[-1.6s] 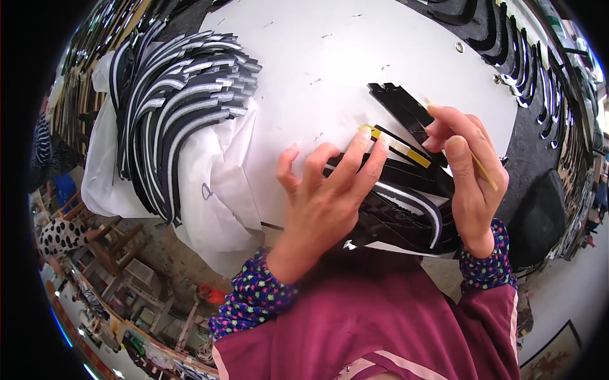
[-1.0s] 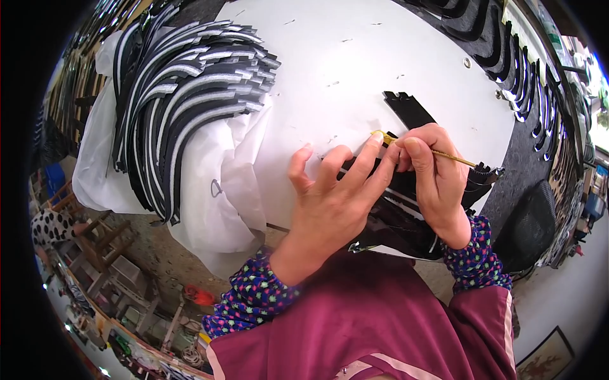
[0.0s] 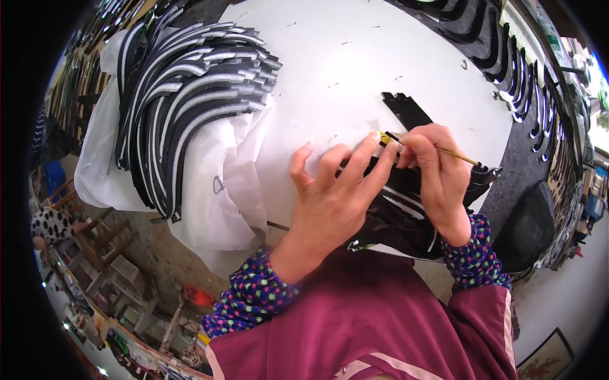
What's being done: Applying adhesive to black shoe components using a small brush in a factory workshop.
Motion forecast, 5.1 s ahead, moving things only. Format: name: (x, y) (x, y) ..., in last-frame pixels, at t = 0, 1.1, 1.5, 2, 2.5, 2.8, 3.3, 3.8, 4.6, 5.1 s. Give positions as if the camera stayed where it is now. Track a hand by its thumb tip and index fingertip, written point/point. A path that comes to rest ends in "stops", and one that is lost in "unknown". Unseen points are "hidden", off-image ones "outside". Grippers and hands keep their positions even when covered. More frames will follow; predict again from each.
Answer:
thin yellow brush: (433, 147) (445, 164) (451, 165) (422, 156) (421, 159) (421, 160) (421, 160) (423, 162) (423, 167) (427, 162)
yellow and cream template strip: (392, 142) (419, 140) (423, 137) (393, 142) stops
glossy black curved strip: (407, 157) (424, 139) (421, 128) stops
glossy black curved strip: (406, 178) (402, 167) (407, 152) (398, 150) (396, 151) (396, 151) (397, 151) (397, 153) (398, 152) (403, 152)
left hand: (348, 173)/(385, 150) (369, 169)/(373, 156) (381, 133)/(379, 129) (356, 170)/(373, 146) (358, 172)/(378, 141) (359, 172)/(377, 144) (358, 171)/(377, 144) (359, 169)/(374, 144) (358, 172)/(387, 153) (362, 168)/(389, 148)
right hand: (407, 137)/(405, 136) (425, 154)/(434, 141) (430, 152)/(438, 139) (405, 158)/(410, 145) (400, 158)/(407, 141) (401, 159)/(408, 141) (401, 157)/(409, 141) (403, 160)/(411, 145) (404, 164)/(413, 148) (414, 162)/(418, 147)

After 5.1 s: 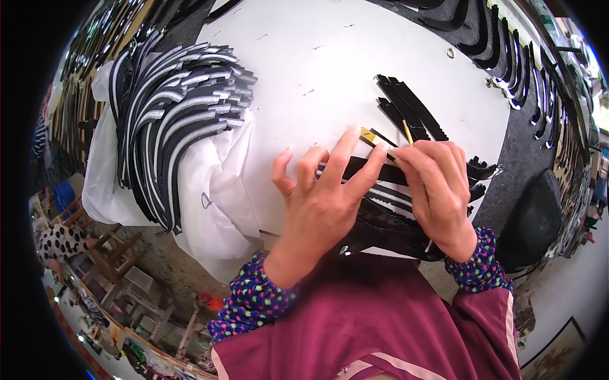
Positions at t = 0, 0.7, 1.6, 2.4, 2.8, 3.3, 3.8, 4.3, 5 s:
thin yellow brush: (416, 161) (416, 140) (415, 142) (413, 148) (421, 165) (430, 169) (415, 168) (413, 177) (404, 179)
yellow and cream template strip: (381, 143) (381, 139) (382, 138) (390, 124) (388, 142) (397, 142) (386, 143) (375, 154) (372, 153)
glossy black curved strip: (391, 152) (384, 149) (385, 150) (409, 135) (401, 127) stops
glossy black curved strip: (391, 175) (391, 175) (391, 175) (391, 175) (388, 171) (389, 168) (387, 157) (383, 158) (379, 157)
left hand: (350, 172)/(376, 150) (352, 175)/(378, 153) (355, 174)/(378, 153) (349, 169)/(355, 144) (344, 183)/(356, 162) (362, 157)/(368, 146) (349, 151)/(361, 132) (346, 185)/(354, 162) (349, 189)/(354, 169)
right hand: (403, 162)/(403, 147) (388, 137)/(381, 136) (387, 133)/(383, 132) (405, 141)/(405, 125) (401, 158)/(408, 145) (407, 158)/(416, 145) (400, 158)/(406, 144) (392, 168)/(397, 155) (388, 173)/(387, 156)

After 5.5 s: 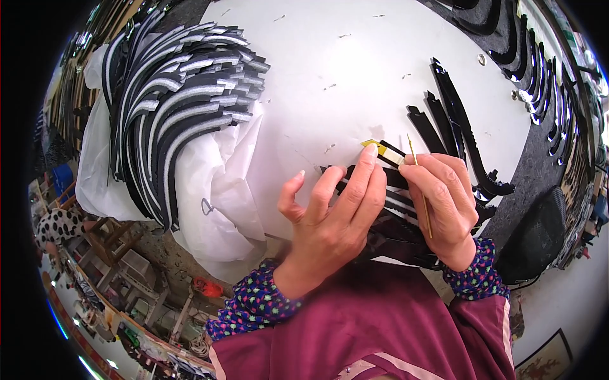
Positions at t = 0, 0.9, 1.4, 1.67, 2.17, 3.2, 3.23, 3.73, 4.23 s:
thin yellow brush: (421, 185) (418, 186) (416, 187) (426, 186) (435, 150) (426, 151) (427, 151) (428, 179) (434, 160)
yellow and cream template strip: (390, 155) (390, 156) (389, 156) (392, 153) (390, 148) (389, 146) (390, 145) (397, 153) (412, 129)
glossy black curved strip: (398, 161) (399, 162) (400, 161) (403, 160) (399, 163) (397, 160) (397, 159) (405, 165) (427, 130)
left hand: (357, 192)/(370, 173) (353, 189)/(370, 171) (352, 187)/(380, 161) (355, 187)/(383, 161) (358, 183)/(383, 154) (362, 181)/(380, 161) (362, 181)/(381, 161) (357, 176)/(383, 149) (352, 183)/(363, 165)
right hand: (406, 180)/(408, 162) (407, 177)/(407, 162) (406, 181)/(406, 161) (417, 173)/(415, 159) (408, 143)/(400, 142) (395, 144)/(394, 140) (394, 145)/(392, 141) (409, 162)/(414, 147) (429, 150)/(429, 138)

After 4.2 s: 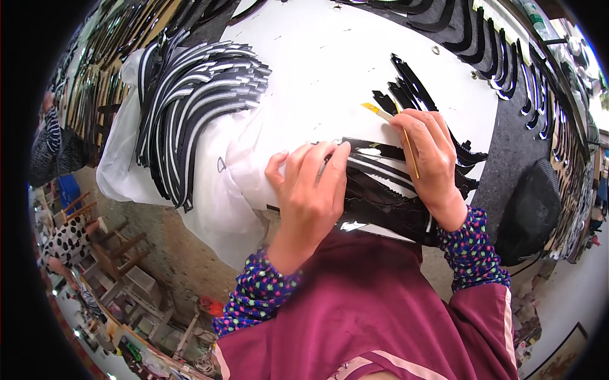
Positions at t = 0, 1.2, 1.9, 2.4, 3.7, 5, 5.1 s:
thin yellow brush: (406, 137) (426, 140) (393, 155) (392, 157) (392, 156) (395, 128) (395, 128)
yellow and cream template strip: (383, 114) (400, 115) (363, 135) stops
glossy black curved strip: (383, 150) (391, 145) (371, 136) stops
left hand: (340, 164)/(346, 145) (352, 143)/(362, 130) (361, 175)/(350, 136) (359, 171)/(350, 134) (353, 168)/(350, 136) (350, 166)/(361, 140) (351, 166)/(361, 140)
right hand: (402, 131)/(397, 118) (412, 132)/(412, 119) (382, 149)/(380, 132) (382, 149)/(381, 131) (380, 148)/(379, 130) (367, 131)/(365, 126) (365, 128)/(363, 126)

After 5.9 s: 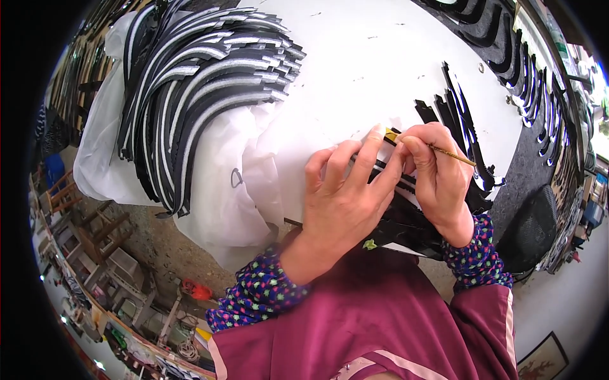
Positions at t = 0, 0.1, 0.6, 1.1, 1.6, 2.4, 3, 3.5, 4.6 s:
thin yellow brush: (433, 147) (433, 146) (423, 166) (440, 150) (418, 141) (460, 164) (441, 183) (439, 172) (418, 161)
yellow and cream template strip: (396, 140) (397, 139) (398, 137) (393, 126) (392, 130) (432, 126) (410, 147) (401, 135) (392, 130)
glossy black curved strip: (404, 150) (406, 149) (405, 142) (422, 123) (418, 121) (430, 132) stops
black curved strip with grey stripe: (406, 180) (406, 180) (406, 180) (415, 181) (410, 180) (424, 184) (420, 153) (416, 145) (403, 141)
left hand: (381, 174)/(392, 151) (377, 173)/(394, 153) (379, 169)/(395, 142) (352, 158)/(355, 144) (339, 159)/(357, 146) (346, 144)/(357, 136) (361, 107)/(375, 94) (354, 158)/(377, 127) (365, 164)/(376, 134)
right hand: (404, 137)/(405, 134) (403, 138)/(402, 136) (418, 163)/(416, 144) (435, 146)/(436, 128) (413, 158)/(413, 136) (451, 152)/(456, 139) (431, 175)/(437, 160) (431, 166)/(432, 145) (412, 169)/(411, 153)

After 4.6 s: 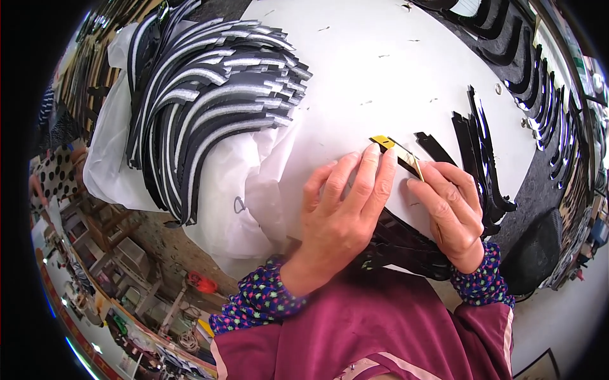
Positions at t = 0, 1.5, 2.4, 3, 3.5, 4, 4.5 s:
thin yellow brush: (424, 185) (427, 187) (424, 184) (420, 185) (419, 188) (420, 188) (443, 149)
black curved strip with grey stripe: (410, 164) (411, 166) (410, 165) (409, 165) (410, 165) (412, 163) (422, 172)
right hand: (418, 191)/(417, 178) (419, 195)/(415, 177) (420, 195)/(416, 176) (416, 195)/(414, 176) (415, 195)/(414, 177) (414, 192)/(412, 178) (416, 146)/(405, 141)

